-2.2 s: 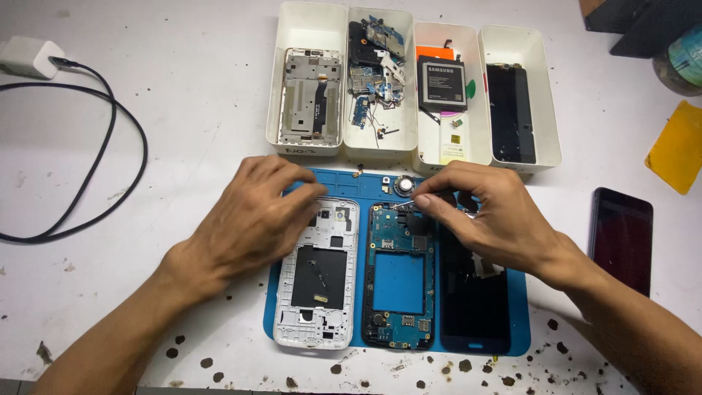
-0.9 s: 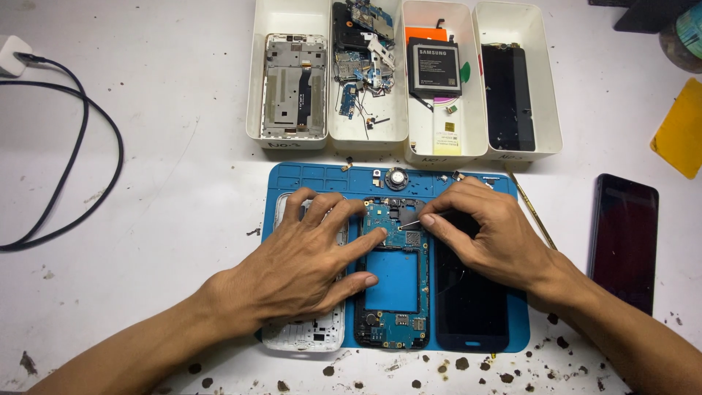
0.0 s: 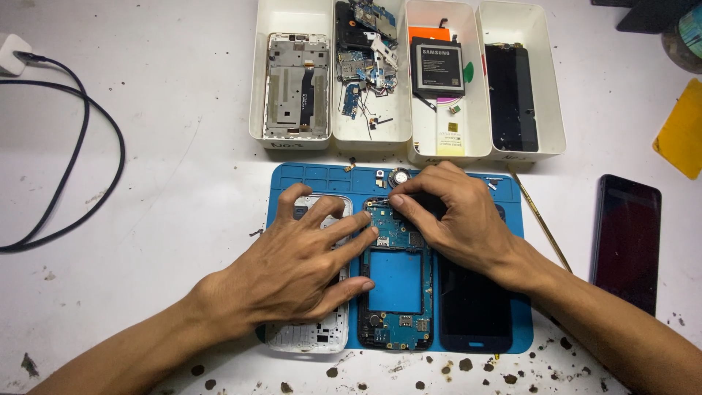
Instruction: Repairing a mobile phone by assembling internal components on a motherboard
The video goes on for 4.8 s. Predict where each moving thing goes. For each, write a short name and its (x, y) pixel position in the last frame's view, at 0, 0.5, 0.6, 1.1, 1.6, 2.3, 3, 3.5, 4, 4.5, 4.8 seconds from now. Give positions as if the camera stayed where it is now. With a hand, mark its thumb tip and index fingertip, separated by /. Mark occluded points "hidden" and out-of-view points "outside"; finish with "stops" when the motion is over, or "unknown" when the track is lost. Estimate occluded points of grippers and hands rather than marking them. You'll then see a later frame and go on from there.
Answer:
thin metal tweezers: (386, 200) (385, 200) (385, 200) (388, 198) (388, 199) (413, 187) (390, 181) (397, 176) (406, 183) (406, 187) (442, 161)
left hand: (372, 287)/(371, 231) (371, 288)/(371, 230) (371, 288)/(371, 230) (370, 287)/(370, 231) (365, 255)/(362, 218) (361, 248)/(364, 201) (359, 247)/(362, 200) (359, 245)/(359, 204) (360, 231)/(361, 218) (358, 229)/(358, 222) (351, 218)/(354, 214)
right hand: (393, 201)/(393, 195) (392, 200)/(392, 196) (393, 200)/(393, 195) (393, 202)/(393, 195) (393, 202)/(393, 196) (404, 196)/(404, 184) (386, 190)/(382, 180) (389, 189)/(386, 182) (403, 187)/(394, 182) (398, 197)/(393, 191) (418, 167)/(412, 156)

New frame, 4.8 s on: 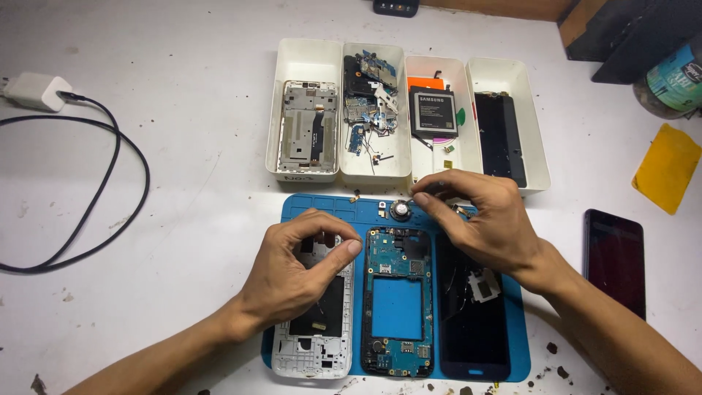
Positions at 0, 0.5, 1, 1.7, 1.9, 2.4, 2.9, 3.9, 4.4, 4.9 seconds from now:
thin metal tweezers: (439, 196) hidden hidden hidden (471, 208) (420, 214) (415, 213) (405, 254) (404, 255) (406, 249)
left hand: (357, 247)/(360, 243) (363, 249)/(367, 248) (364, 253)/(369, 250) (359, 250)/(365, 245) (356, 243)/(364, 237) (361, 254)/(365, 246) (365, 262)/(366, 257) (354, 261)/(358, 256) (353, 260)/(359, 253) (362, 266)/(368, 247)
right hand: (418, 202)/(412, 191) (416, 230)/(401, 224) (407, 237)/(392, 234) (414, 231)/(393, 225) (418, 232)/(397, 227) (413, 221)/(397, 213) (418, 214)/(401, 209) (406, 270)/(397, 249) (404, 270)/(396, 249) (411, 264)/(403, 245)

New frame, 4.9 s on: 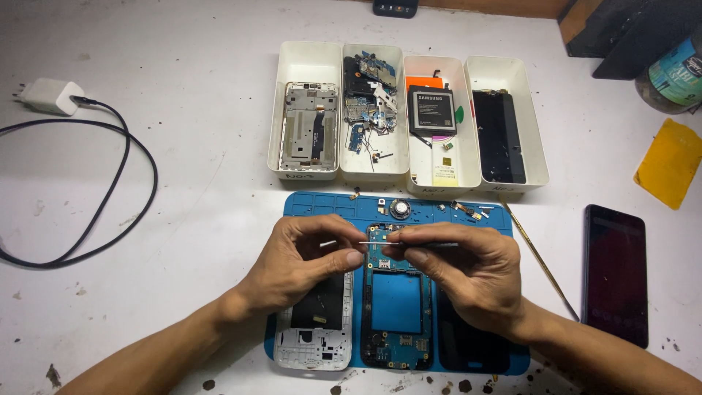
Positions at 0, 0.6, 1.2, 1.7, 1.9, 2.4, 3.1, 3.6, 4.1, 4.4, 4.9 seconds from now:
thin metal tweezers: (404, 244) (400, 229) (396, 232) (395, 231) (396, 232) (396, 233) (413, 210) stops
left hand: (361, 260)/(367, 242) (370, 289)/(372, 250) (369, 289)/(373, 250) (369, 289)/(373, 250) (370, 289)/(372, 252) (370, 288)/(372, 251) (370, 288)/(374, 251) (369, 287)/(372, 252) (368, 284)/(369, 247) stops
right hand: (408, 258)/(400, 239) (400, 240)/(392, 229) (398, 242)/(389, 232) (397, 244)/(388, 233) (396, 245)/(387, 235) (398, 245)/(388, 234) (404, 223)/(396, 211) stops

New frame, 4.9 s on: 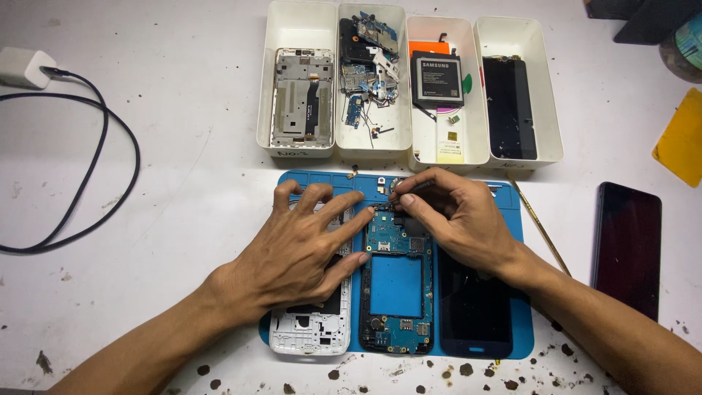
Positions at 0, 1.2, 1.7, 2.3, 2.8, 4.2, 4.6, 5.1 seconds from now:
thin metal tweezers: (414, 190) (398, 195) (397, 186) (389, 191) (387, 193) hidden hidden hidden
left hand: (367, 261)/(369, 211) (366, 261)/(366, 212) (365, 262)/(366, 214) (366, 270)/(366, 213) (366, 270)/(365, 215) (323, 199)/(330, 179) (302, 178)/(308, 161) (280, 162)/(292, 151)
right hand: (404, 202)/(396, 192) (399, 204)/(392, 189) (390, 196)/(388, 184) (384, 199)/(383, 191) (384, 201)/(381, 190) (382, 205)/(371, 191) stops

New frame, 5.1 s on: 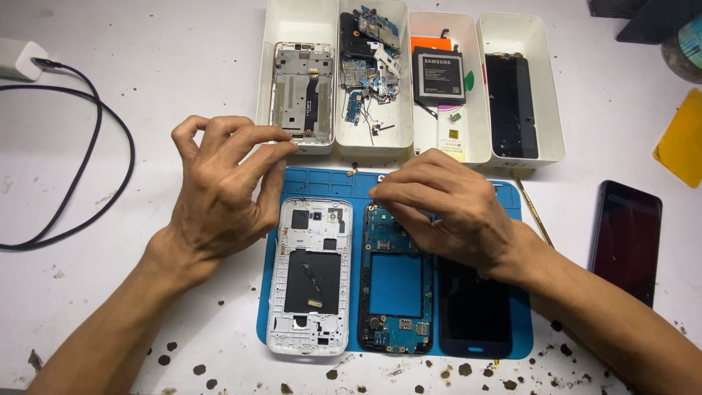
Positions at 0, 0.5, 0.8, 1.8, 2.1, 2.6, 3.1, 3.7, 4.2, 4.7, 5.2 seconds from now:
left hand: (278, 159)/(291, 148) (282, 161)/(294, 151) (283, 162)/(293, 154) (365, 275)/(370, 232) (366, 276)/(370, 232) (367, 271)/(368, 235) (370, 277)/(370, 243) (370, 278)/(370, 242) (369, 281)/(373, 247) (369, 275)/(367, 240) (356, 245)/(350, 233)
right hand: (380, 204)/(374, 194) (383, 198)/(377, 185) (379, 198)/(379, 187) (381, 199)/(374, 189) (374, 201)/(367, 192) (376, 196)/(384, 188) (378, 195)/(384, 184) (383, 191)/(387, 179) (382, 192)/(385, 176) (409, 166)/(401, 159) (383, 256)/(377, 204)

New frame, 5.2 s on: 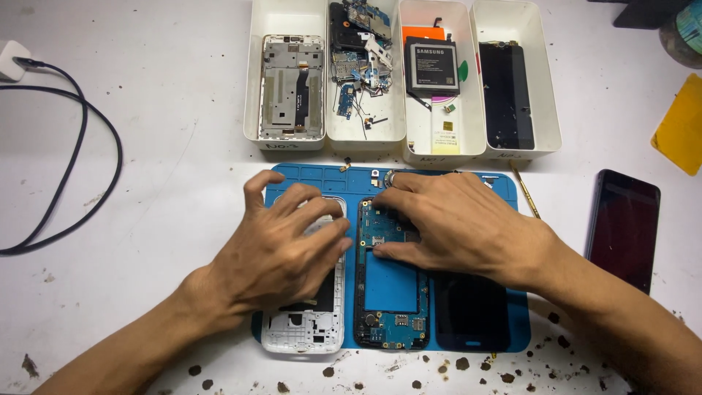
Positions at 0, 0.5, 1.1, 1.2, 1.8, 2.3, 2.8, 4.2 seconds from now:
left hand: (350, 242)/(343, 230) (327, 204)/(316, 199) (292, 170)/(286, 170) (293, 171)/(288, 158) (290, 191)/(291, 174) (292, 177)/(274, 189) (291, 168)/(278, 178) (362, 248)/(364, 239)
right hand: (377, 252)/(371, 199) (374, 250)/(371, 190) (372, 251)/(363, 200) (373, 253)/(364, 200) (381, 253)/(365, 200) (469, 217)/(444, 194) (491, 209)/(476, 189) (476, 219)/(473, 204)

